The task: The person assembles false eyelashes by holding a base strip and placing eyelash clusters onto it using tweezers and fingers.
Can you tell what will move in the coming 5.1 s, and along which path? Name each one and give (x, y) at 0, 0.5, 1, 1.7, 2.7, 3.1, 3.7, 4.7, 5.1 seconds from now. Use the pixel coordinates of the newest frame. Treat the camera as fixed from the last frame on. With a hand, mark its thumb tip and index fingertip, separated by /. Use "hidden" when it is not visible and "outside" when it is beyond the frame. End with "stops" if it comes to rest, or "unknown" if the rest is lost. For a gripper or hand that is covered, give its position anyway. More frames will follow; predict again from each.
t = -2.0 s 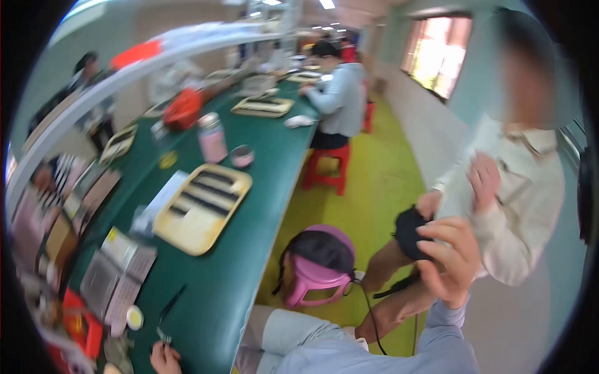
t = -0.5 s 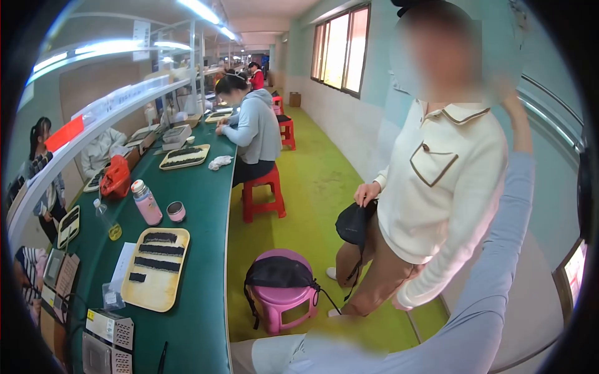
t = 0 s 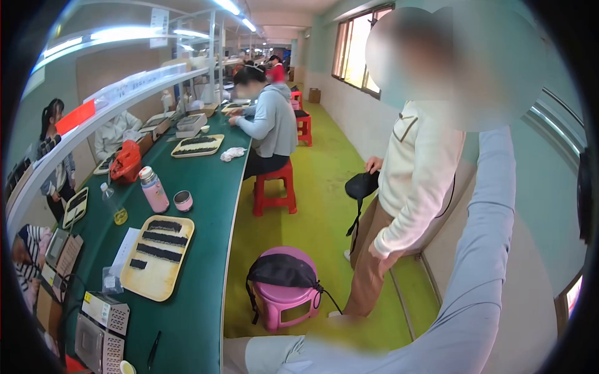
black tweezers: (153, 351) (153, 351) (153, 351) (153, 351) (153, 351) (153, 351) (153, 356) (161, 366) (165, 370)

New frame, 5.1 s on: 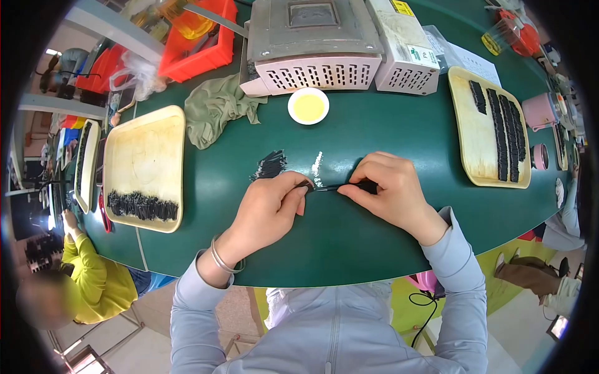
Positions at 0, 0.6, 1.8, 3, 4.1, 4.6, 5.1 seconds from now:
black tweezers: (351, 187) (354, 184) (354, 182) (349, 186) (364, 168) stops
right hand: (347, 189)/(362, 183) (351, 185)/(365, 181) (351, 184)/(364, 180) (344, 190)/(358, 183) (351, 169)/(367, 164) stops

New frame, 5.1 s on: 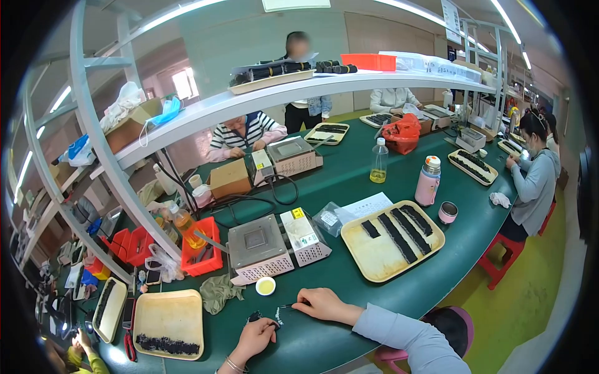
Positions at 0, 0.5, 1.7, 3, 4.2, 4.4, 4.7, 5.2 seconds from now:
black tweezers: (302, 305) (308, 301) (310, 302) (309, 302) (309, 301) (315, 300) stops
right hand: (294, 307)/(302, 302) (300, 304)/(309, 296) (307, 304)/(308, 294) (308, 304)/(311, 298) (307, 306)/(307, 294) (358, 310)/(366, 250) unknown

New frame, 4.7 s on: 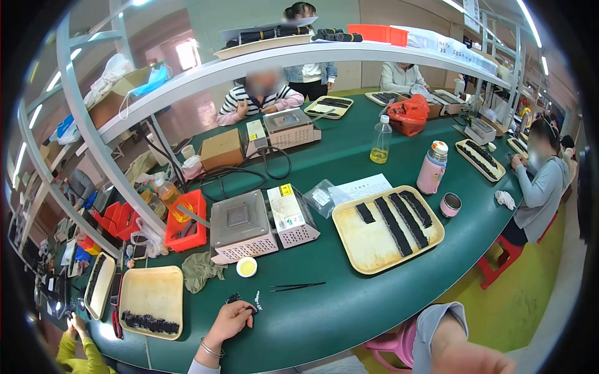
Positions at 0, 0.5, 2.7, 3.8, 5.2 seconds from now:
black tweezers: (299, 286) (299, 286) (293, 290) (282, 291) (283, 304)

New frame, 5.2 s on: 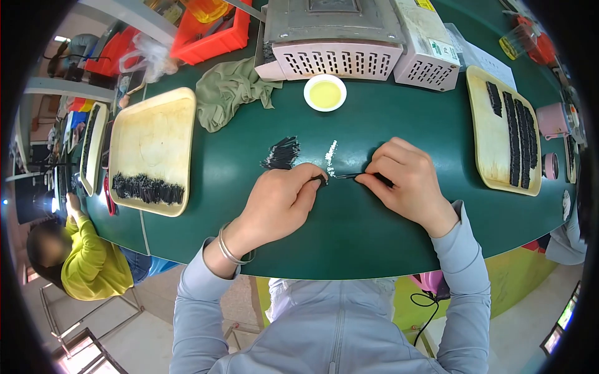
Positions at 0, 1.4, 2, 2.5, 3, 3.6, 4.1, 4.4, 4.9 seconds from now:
black tweezers: (367, 176) (362, 178) (368, 175) (366, 177) (362, 179) (366, 182) (366, 185) (369, 208) (372, 216)
left hand: (313, 185)/(320, 180) (315, 185)/(320, 180) (314, 185)/(319, 180) (313, 184)/(320, 180) (314, 185)/(320, 180) (314, 185)/(323, 185) (318, 189)/(330, 191) (312, 180)/(321, 181) (314, 181)/(322, 182)
right hand: (366, 179)/(378, 174) (357, 181)/(369, 175) (365, 178)/(377, 174) (363, 179)/(374, 175) (357, 180)/(370, 176) (362, 186)/(376, 180) (357, 188)/(372, 182) (366, 208)/(378, 199) (369, 224)/(379, 217)

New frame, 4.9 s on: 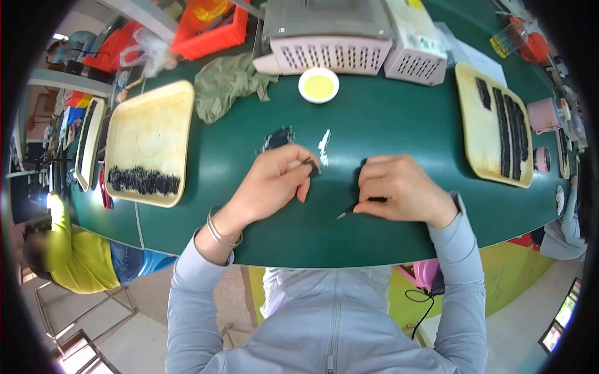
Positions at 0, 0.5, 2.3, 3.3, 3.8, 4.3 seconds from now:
black tweezers: (365, 203) (368, 169) (360, 166) (362, 161) (362, 154) (363, 151)
right hand: (363, 211)/(373, 203) (356, 170)/(370, 168) (355, 171)/(368, 165) (352, 169)/(365, 160) (359, 159)/(361, 149) (361, 156)/(358, 142)

